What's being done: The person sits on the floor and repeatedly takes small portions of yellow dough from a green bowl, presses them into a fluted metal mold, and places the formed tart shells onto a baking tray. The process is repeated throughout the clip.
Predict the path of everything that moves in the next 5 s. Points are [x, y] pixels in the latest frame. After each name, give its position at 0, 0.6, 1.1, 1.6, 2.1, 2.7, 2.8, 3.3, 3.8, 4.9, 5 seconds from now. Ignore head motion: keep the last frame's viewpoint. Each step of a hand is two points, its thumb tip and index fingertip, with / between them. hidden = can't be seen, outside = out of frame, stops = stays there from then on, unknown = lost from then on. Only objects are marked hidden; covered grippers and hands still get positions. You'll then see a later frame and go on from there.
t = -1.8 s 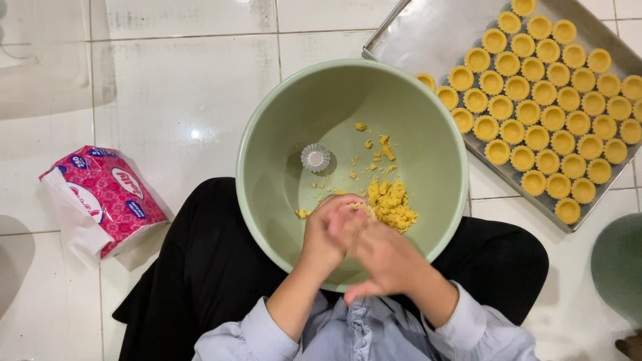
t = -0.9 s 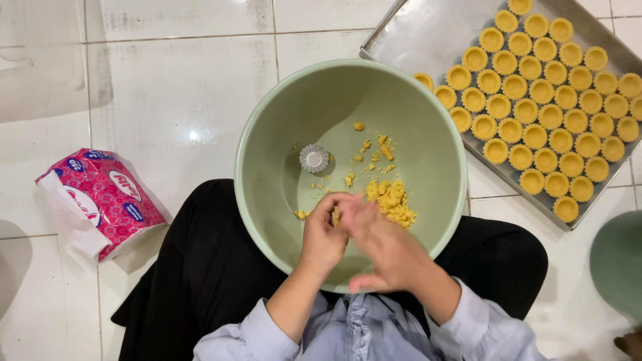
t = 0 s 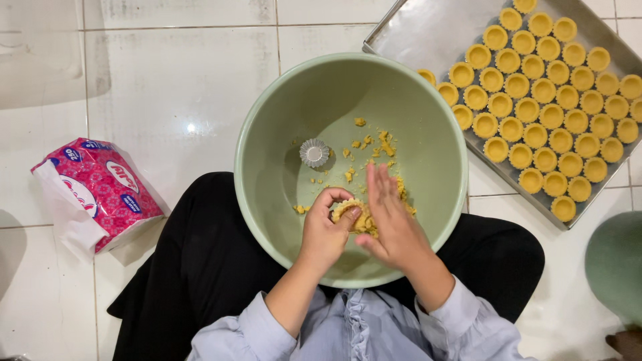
fluted metal mold lined with dough: [347, 213] [349, 210] [344, 208] [337, 205] [338, 206] [339, 206] [336, 204] [360, 206] [363, 207] [363, 213] [360, 214]
left hand: [357, 214]/[353, 206] [356, 212]/[356, 198] [350, 205]/[352, 196] [352, 208]/[344, 199] [346, 206]/[338, 198] [344, 206]/[341, 192] [344, 205]/[342, 193] [358, 213]/[352, 199] [353, 221]/[358, 189] [351, 225]/[363, 193] [354, 229]/[361, 193]
right hand: [357, 248]/[372, 178] [336, 319]/[315, 247] [329, 286]/[328, 226] [343, 258]/[350, 203] [347, 246]/[364, 189] [330, 314]/[315, 256] [341, 259]/[347, 202] [360, 206]/[359, 193] [358, 210]/[361, 202] [362, 214]/[362, 207] [359, 216]/[362, 208]

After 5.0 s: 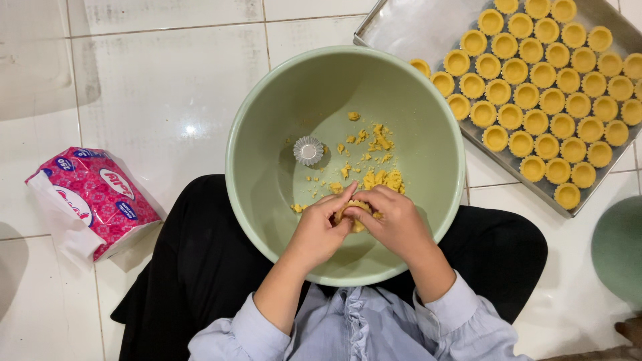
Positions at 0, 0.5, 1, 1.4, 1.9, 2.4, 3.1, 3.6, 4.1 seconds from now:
fluted metal mold lined with dough: [353, 212] [350, 217] [353, 224] [356, 229] [360, 227] [357, 224] [347, 229] [339, 226] [463, 60]
left hand: [348, 227]/[353, 190] [356, 213]/[338, 177] [333, 203]/[341, 179] [344, 212]/[357, 182] [335, 207]/[365, 184] [329, 205]/[352, 187] [327, 200]/[359, 192] [306, 197]/[351, 193] [289, 184]/[320, 172]
right hand: [352, 214]/[355, 205] [341, 239]/[350, 184] [414, 214]/[383, 157] [379, 229]/[356, 162] [370, 269]/[365, 170] [397, 231]/[356, 173] [381, 243]/[341, 173] [345, 253]/[339, 199] [448, 94]/[464, 46]

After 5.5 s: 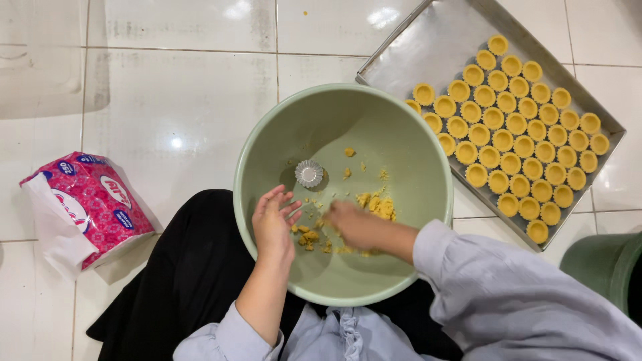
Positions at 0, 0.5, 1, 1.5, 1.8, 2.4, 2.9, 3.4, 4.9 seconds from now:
fluted metal tart mold: [308, 173] [308, 173] [293, 189] stops
portion of yellow dough: hidden [324, 249] [329, 248] [342, 257] [349, 262] [303, 211] [356, 225] [337, 223] [352, 211]
left hand: [279, 201]/[282, 193] [275, 202]/[277, 194] [276, 201]/[277, 193] [274, 200]/[275, 192] [272, 202]/[273, 194] [328, 196]/[318, 226] [299, 211]/[306, 205] [364, 242]/[342, 193] [327, 221]/[355, 211]
right hand: [343, 234]/[328, 228] [351, 258]/[333, 243] [337, 221]/[322, 204] [309, 273]/[302, 256] [350, 272]/[352, 270] [362, 234]/[318, 222] [325, 227]/[337, 229] [351, 241]/[350, 223] [342, 258]/[339, 222]

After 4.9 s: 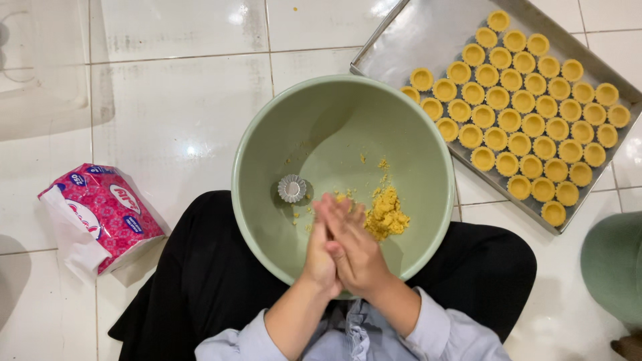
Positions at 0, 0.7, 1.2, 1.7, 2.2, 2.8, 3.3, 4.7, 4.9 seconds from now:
fluted metal tart mold: [292, 189] [298, 180] [334, 210] [333, 213] [342, 213] [344, 215] [340, 215] [348, 219] [348, 217]
portion of yellow dough: [341, 202] [356, 201] [365, 200] [332, 210] [342, 209] [344, 211] [340, 210] [348, 215] [348, 212]
left hand: [315, 213]/[348, 202] [278, 202]/[266, 194] [323, 208]/[331, 197] [342, 223]/[337, 200] [342, 219]/[338, 205] [341, 222]/[336, 206] [338, 220]/[334, 201] [344, 224]/[347, 205] [343, 223]/[344, 203]
right hand: [331, 248]/[326, 213] [306, 185]/[305, 175] [369, 209]/[377, 192] [353, 227]/[338, 203] [350, 215]/[348, 196] [349, 217]/[348, 206] [347, 215]/[349, 205] [347, 219]/[352, 210] [349, 211]/[354, 203]

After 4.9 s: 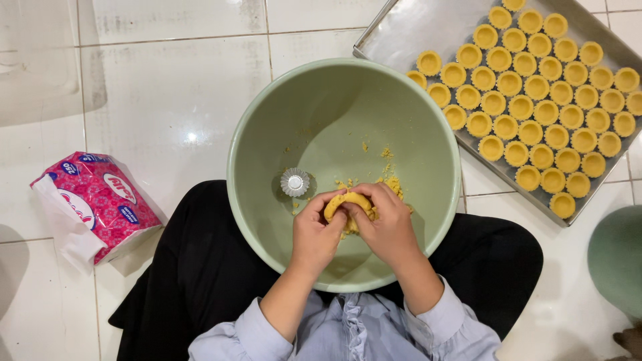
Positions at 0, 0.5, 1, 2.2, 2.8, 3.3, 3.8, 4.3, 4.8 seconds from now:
fluted metal tart mold: [348, 210] [354, 212] [331, 206] [331, 211] [332, 209] [342, 208] [342, 216] [341, 213] [336, 210]
portion of yellow dough: [348, 205] [354, 208] [331, 204] [331, 210] [338, 207] [344, 205] [342, 215] [341, 212] [336, 209]
right hand: [349, 204]/[354, 197] [348, 218]/[356, 204] [340, 266]/[350, 194] [337, 256]/[338, 192] [331, 299]/[321, 226] [332, 304]/[320, 233] [335, 320]/[311, 253] [331, 316]/[312, 248] [329, 309]/[311, 247]

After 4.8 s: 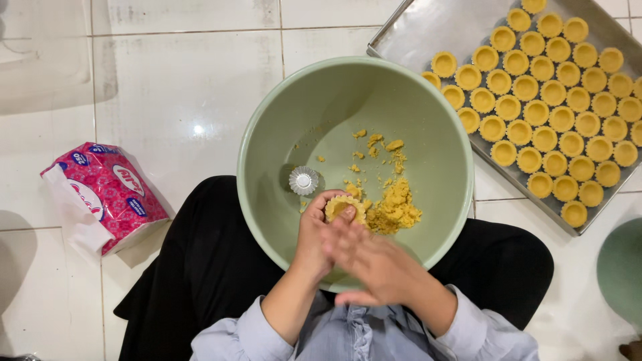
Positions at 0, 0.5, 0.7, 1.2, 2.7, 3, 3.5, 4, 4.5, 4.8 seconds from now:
fluted metal tart mold: [345, 212] [340, 207] [337, 208] [339, 207] [358, 214] [362, 211] [361, 215] [360, 222] [353, 214] [355, 217]
portion of yellow dough: [345, 211] [340, 206] [337, 207] [339, 206] [358, 213] [362, 209] [361, 213] [360, 220] [353, 214] [355, 217]
left hand: [352, 214]/[345, 200] [349, 208]/[340, 196] [346, 210]/[342, 198] [345, 209]/[340, 198] [348, 229]/[358, 196] [350, 224]/[358, 191] [352, 229]/[361, 194] [356, 236]/[365, 201] [357, 217]/[351, 194] [332, 192]/[368, 185]
right hand: [336, 312]/[321, 249] [332, 290]/[326, 235] [332, 316]/[317, 255] [333, 303]/[319, 247] [354, 219]/[357, 209] [357, 214]/[360, 204] [357, 219]/[361, 209] [355, 226]/[362, 217] [347, 242]/[355, 186] [468, 264]/[432, 165]

